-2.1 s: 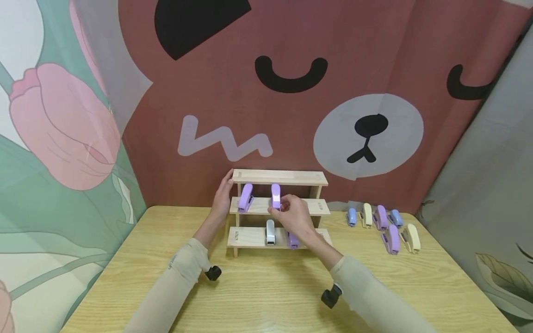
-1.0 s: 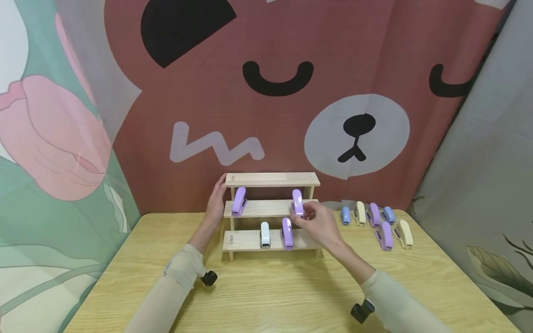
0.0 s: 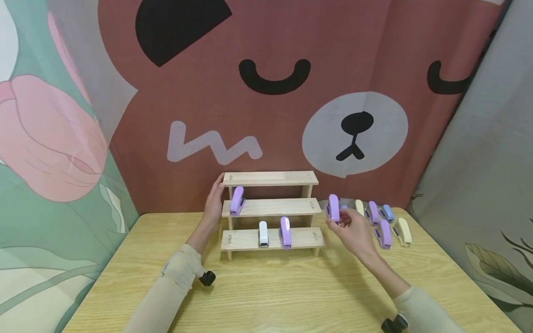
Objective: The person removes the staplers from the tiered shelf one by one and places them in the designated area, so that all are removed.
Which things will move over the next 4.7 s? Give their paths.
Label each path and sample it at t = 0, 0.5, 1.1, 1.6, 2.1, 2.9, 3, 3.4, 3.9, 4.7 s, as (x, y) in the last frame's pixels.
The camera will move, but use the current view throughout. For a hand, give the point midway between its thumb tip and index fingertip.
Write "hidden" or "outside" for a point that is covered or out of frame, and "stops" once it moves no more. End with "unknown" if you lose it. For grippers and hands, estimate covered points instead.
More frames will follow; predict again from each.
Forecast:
purple stapler: (333, 207) (345, 215) (357, 221) (364, 225) (364, 228) stops
right hand: (334, 220) (346, 228) (358, 233) (366, 237) (367, 240) (370, 241) (372, 238) (367, 224) (343, 215) (300, 215)

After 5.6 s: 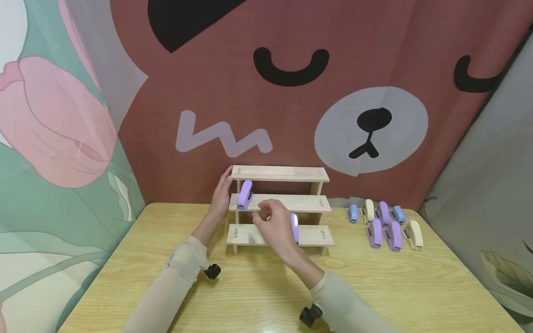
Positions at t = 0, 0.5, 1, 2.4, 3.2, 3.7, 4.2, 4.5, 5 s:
purple stapler: (245, 194) (245, 194) (245, 194) (247, 195) (248, 192) (251, 189) (260, 186) (271, 185) (296, 189)
right hand: (259, 211) (244, 206) (244, 204) (250, 208) (251, 204) (252, 202) (262, 200) (273, 201) (298, 203)

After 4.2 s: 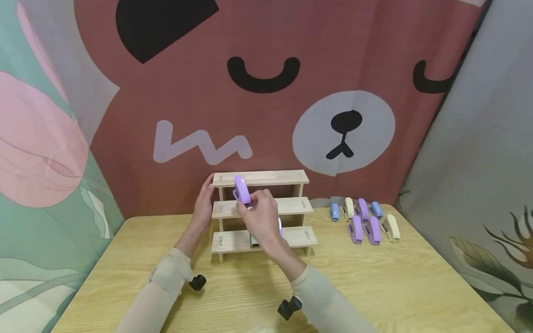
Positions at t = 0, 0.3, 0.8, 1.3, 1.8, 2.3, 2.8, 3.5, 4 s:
purple stapler: (242, 191) (252, 190) (277, 192) (300, 194) (323, 199) (336, 207) (338, 217) (338, 222) (338, 224)
right hand: (244, 204) (255, 204) (279, 204) (302, 207) (325, 212) (339, 220) (342, 230) (341, 235) (340, 239)

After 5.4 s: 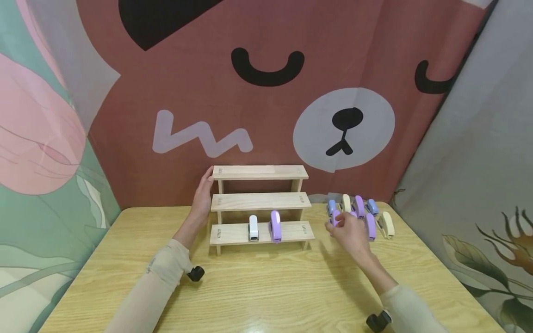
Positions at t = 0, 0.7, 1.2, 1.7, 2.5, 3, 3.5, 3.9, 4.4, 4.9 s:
purple stapler: (276, 226) (276, 226) (275, 225) (276, 225) (275, 226) (279, 225) (291, 226) (305, 226) (323, 229) (340, 234)
right hand: (335, 223) (300, 227) (281, 236) (278, 237) (279, 238) (282, 238) (294, 239) (308, 239) (326, 241) (344, 246)

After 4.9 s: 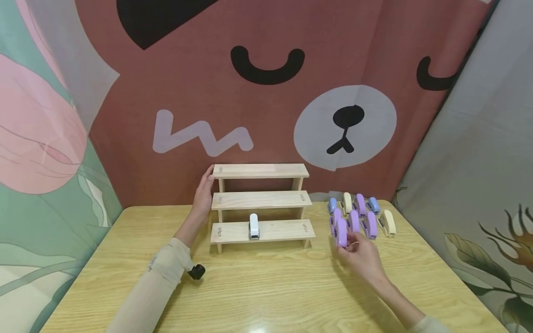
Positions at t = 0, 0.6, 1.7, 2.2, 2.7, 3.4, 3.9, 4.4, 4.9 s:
purple stapler: (341, 232) (365, 239) (381, 246) stops
right hand: (345, 245) (367, 249) (386, 257) (387, 255) (384, 242) (349, 226) (314, 225) (281, 231) (260, 232)

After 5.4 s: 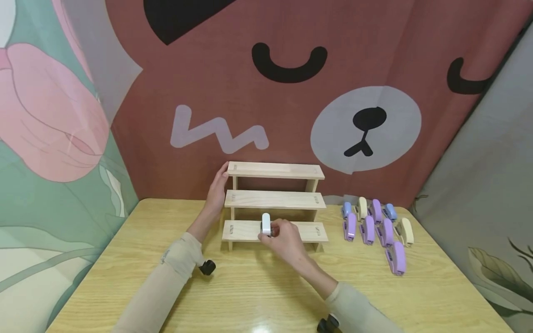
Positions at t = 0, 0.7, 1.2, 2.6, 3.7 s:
small white stapler: (266, 225) (266, 225) (271, 227) (320, 234) (362, 247)
right hand: (267, 233) (266, 235) (271, 237) (322, 245) (365, 259)

